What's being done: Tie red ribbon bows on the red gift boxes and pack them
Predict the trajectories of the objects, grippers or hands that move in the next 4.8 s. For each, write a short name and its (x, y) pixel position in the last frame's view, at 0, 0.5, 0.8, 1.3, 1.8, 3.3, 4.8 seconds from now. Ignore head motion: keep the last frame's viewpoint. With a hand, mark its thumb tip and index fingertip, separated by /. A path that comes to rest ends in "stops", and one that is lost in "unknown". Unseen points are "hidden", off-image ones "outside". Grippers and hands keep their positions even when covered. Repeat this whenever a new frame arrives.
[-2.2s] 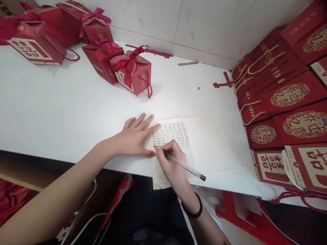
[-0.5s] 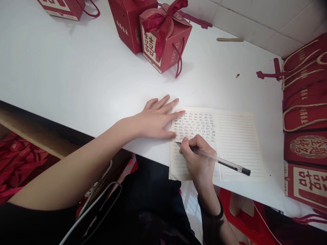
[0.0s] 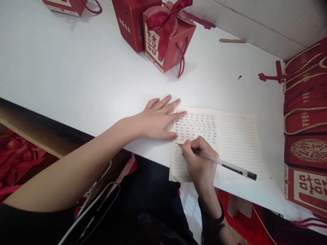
clear pen with black cap: (217, 161) (260, 213) (264, 193) (271, 197) (254, 192) (241, 188) (178, 195)
red double-happiness gift box with red cord: (169, 38) (169, 38) (169, 38) (169, 38) (169, 38) (131, 135) (134, 167)
left hand: (178, 137)/(185, 113) (174, 136)/(183, 112) (175, 134)/(181, 110) (167, 115)/(169, 94) (154, 96)/(153, 82) (115, 151)/(111, 96) (134, 154)/(134, 150)
right hand: (188, 142)/(193, 156) (236, 174)/(233, 183) (255, 164)/(240, 160) (277, 180)/(241, 162) (264, 174)/(235, 168) (245, 168)/(229, 163) (162, 166)/(170, 174)

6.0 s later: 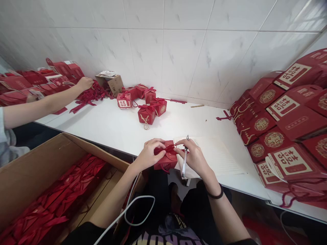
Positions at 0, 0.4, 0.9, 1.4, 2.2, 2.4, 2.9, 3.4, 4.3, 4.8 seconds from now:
clear pen with black cap: (185, 158) (185, 154) (190, 157) (196, 161) (191, 159) (189, 159) (194, 155) (194, 157) (198, 164) (197, 171)
red double-happiness gift box with red cord: (166, 155) (168, 156) (169, 158) (170, 158) (169, 162) (169, 161) (172, 159) stops
left hand: (164, 151)/(166, 150) (166, 152)/(167, 151) (168, 150)/(169, 151) (169, 152)/(171, 153) (168, 154)/(171, 154) (168, 152)/(170, 154) (168, 153)/(172, 154) (172, 152)/(173, 156) stops
right hand: (177, 148)/(176, 146) (175, 146)/(176, 145) (176, 151)/(178, 144) (177, 156)/(179, 148) (178, 147)/(176, 150) (176, 151)/(177, 152) (180, 144)/(177, 145) (178, 143)/(175, 146) (187, 150)/(187, 150) (183, 157)/(185, 158)

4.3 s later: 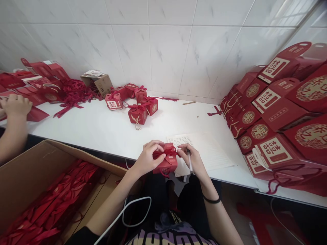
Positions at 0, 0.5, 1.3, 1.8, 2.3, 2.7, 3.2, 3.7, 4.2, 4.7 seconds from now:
clear pen with black cap: (190, 162) (189, 168) (188, 181) (190, 164) (182, 163) (184, 163) (167, 163) stops
red double-happiness gift box with red cord: (166, 159) (166, 159) (165, 157) (163, 158) (164, 157) (164, 157) (159, 159) stops
left hand: (164, 154)/(163, 154) (164, 154)/(163, 154) (164, 154)/(163, 153) (153, 156)/(153, 152) (154, 146)/(155, 146) (155, 146)/(155, 148) (155, 148)/(155, 146) (158, 151)/(158, 151) (156, 152)/(154, 154) (155, 151)/(155, 156)
right hand: (178, 149)/(178, 149) (175, 156)/(178, 157) (176, 165)/(180, 168) (180, 153)/(182, 148) (173, 151)/(174, 149) (175, 150)/(176, 148) (160, 152)/(159, 152) (162, 151)/(163, 149) (161, 152)/(162, 149) (161, 152)/(160, 149)

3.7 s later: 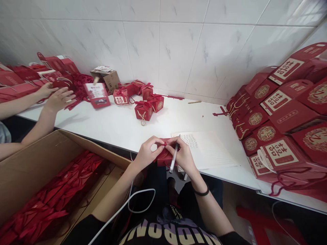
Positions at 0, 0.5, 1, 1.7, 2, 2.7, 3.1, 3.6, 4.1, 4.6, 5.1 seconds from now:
clear pen with black cap: (174, 157) (174, 157) (173, 158) (184, 157) (185, 156) (170, 173) (162, 170) (161, 169) (164, 171) (183, 168) (195, 173)
left hand: (163, 146)/(163, 145) (161, 146)/(159, 148) (160, 145)/(160, 150) (158, 149)/(163, 143) (160, 145)/(159, 146) (161, 145)/(164, 144) (159, 142)/(166, 147) (168, 148)/(167, 149) stops
right hand: (166, 146)/(167, 144) (166, 146)/(167, 143) (166, 146)/(165, 143) (176, 146)/(177, 144) (177, 145)/(179, 144) (164, 161)/(164, 158) (160, 159)/(155, 159) (158, 158)/(155, 159) (162, 161)/(157, 164) (175, 158)/(178, 152) (183, 159)/(186, 163)

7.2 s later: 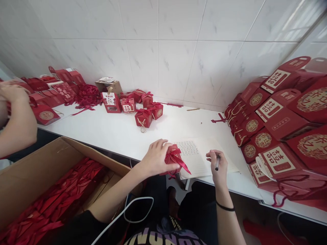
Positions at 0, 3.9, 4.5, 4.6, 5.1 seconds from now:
clear pen with black cap: (218, 163) (222, 169) (226, 171) (210, 161) (202, 158)
right hand: (212, 150)/(211, 153) (214, 154)/(211, 155) (207, 153)/(209, 158) (196, 149)/(199, 155) (186, 151)/(190, 158)

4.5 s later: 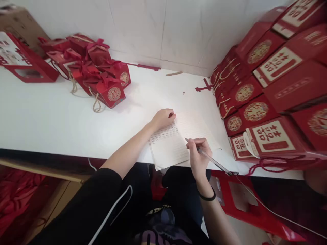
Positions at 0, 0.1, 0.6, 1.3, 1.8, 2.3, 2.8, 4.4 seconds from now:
clear pen with black cap: (208, 157) (191, 147) (182, 143) (183, 142) (186, 143) (209, 120) (196, 132) (182, 158)
red gift box with gold emblem and gold cord: (109, 91) (109, 91) (109, 91) (109, 91) (109, 91) (109, 91) (109, 91) (126, 113)
left hand: (174, 115)/(172, 120) (175, 115)/(173, 120) (175, 114)/(174, 119) (175, 114)/(174, 119) (175, 115)/(174, 120) (172, 114)/(170, 119) (122, 85)/(118, 73) (118, 128)/(106, 101)
right hand: (188, 138)/(190, 143) (174, 135)/(178, 141) (162, 136)/(167, 145) (164, 137)/(167, 145) (166, 136)/(170, 145) (206, 125)/(193, 124) (193, 119)/(197, 122) (127, 166)/(130, 155)

